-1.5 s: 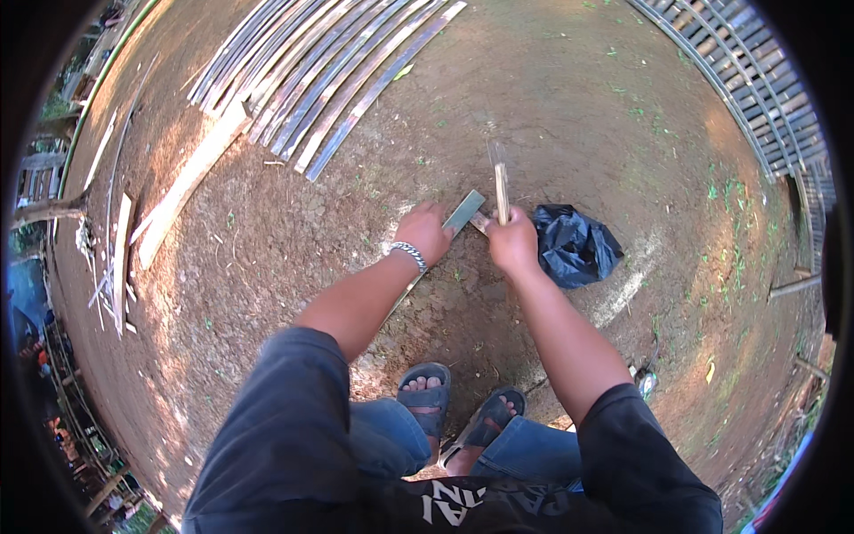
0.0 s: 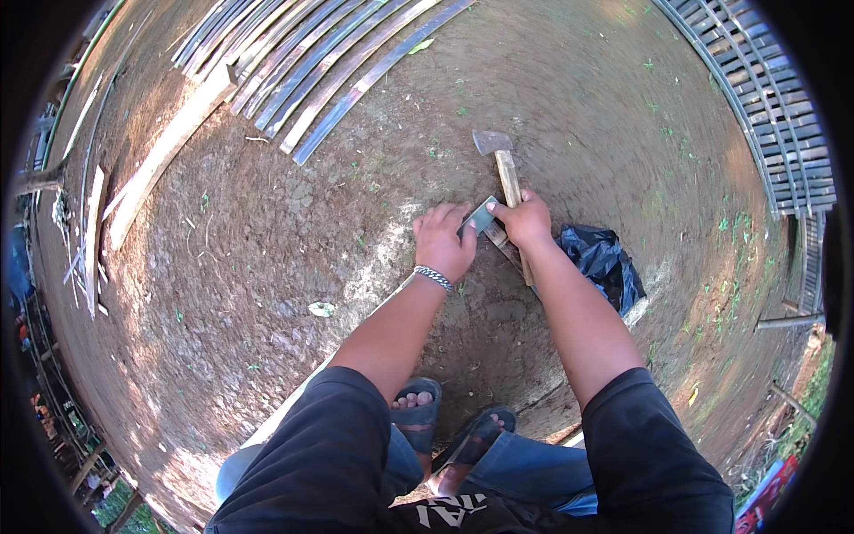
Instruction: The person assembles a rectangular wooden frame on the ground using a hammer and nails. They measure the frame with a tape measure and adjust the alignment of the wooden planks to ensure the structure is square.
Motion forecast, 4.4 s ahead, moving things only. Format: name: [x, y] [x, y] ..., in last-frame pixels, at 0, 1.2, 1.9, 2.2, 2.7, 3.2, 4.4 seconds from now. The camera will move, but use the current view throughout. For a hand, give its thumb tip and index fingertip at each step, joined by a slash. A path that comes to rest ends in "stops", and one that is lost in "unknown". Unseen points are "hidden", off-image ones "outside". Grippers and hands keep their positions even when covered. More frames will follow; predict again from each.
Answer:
hatchet with wooden handle: [507, 176] [504, 176] [522, 193] [525, 246] [514, 251] [515, 252] [517, 219]
right hand: [491, 207]/[515, 201] [489, 209]/[512, 203] [504, 220]/[517, 205] [523, 297]/[539, 262] [521, 300]/[530, 269] [525, 301]/[533, 268] [508, 263]/[522, 242]

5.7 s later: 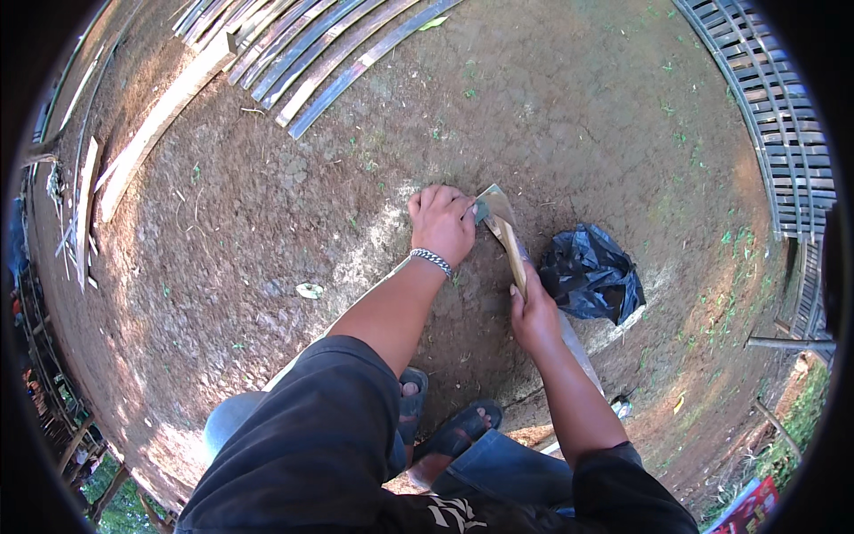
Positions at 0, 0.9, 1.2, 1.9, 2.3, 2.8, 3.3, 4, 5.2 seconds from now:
hatchet with wooden handle: [510, 243] [527, 243] [528, 235] [515, 244] [554, 383] [535, 404] [508, 391] [549, 440] [553, 447]
black plastic bag: [591, 274] [591, 274] [591, 274] [591, 274] [591, 274] [591, 274] [591, 274] [578, 260] [594, 263]
left hand: [469, 210]/[471, 203] [469, 210]/[471, 204] [469, 210]/[470, 204] [469, 212]/[472, 204] [470, 217]/[467, 197] [442, 201]/[437, 180] [495, 217]/[488, 193] [565, 250]/[548, 217] [659, 247]/[651, 205]
right hand: [516, 290]/[528, 261] [518, 287]/[534, 259] [521, 282]/[531, 256] [521, 291]/[530, 271] [577, 405]/[577, 387] [539, 440]/[550, 424] [506, 438]/[521, 430] [517, 448]/[527, 450] [525, 456]/[537, 458]

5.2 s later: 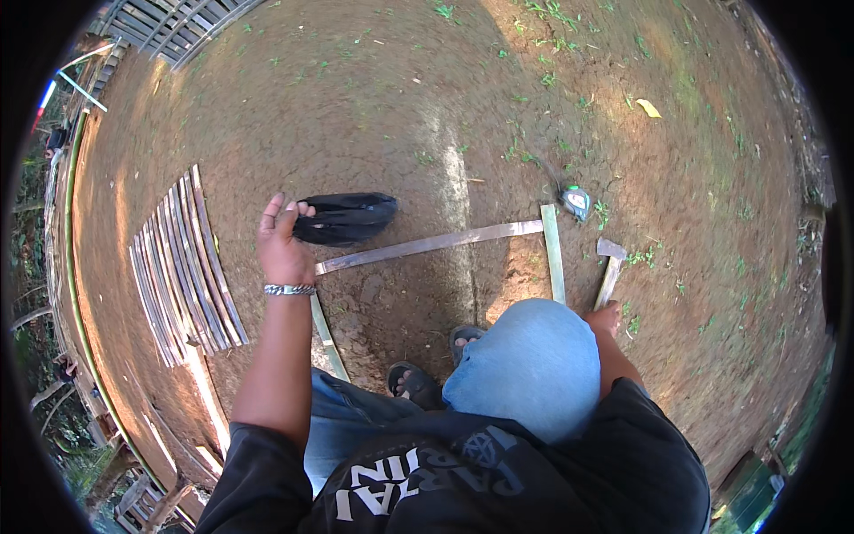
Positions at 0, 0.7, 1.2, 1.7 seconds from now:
hatchet with wooden handle: [608, 280] [618, 268] [552, 219] [451, 160]
black plastic bag: [344, 219] [243, 232] [241, 221] [241, 221]
left hand: [288, 206]/[279, 194] [187, 223]/[200, 226] [333, 313]/[335, 296] [381, 325]/[366, 294]
right hand: [594, 314]/[610, 303] [597, 294]/[612, 284] [590, 251]/[601, 235] [485, 185]/[480, 161]

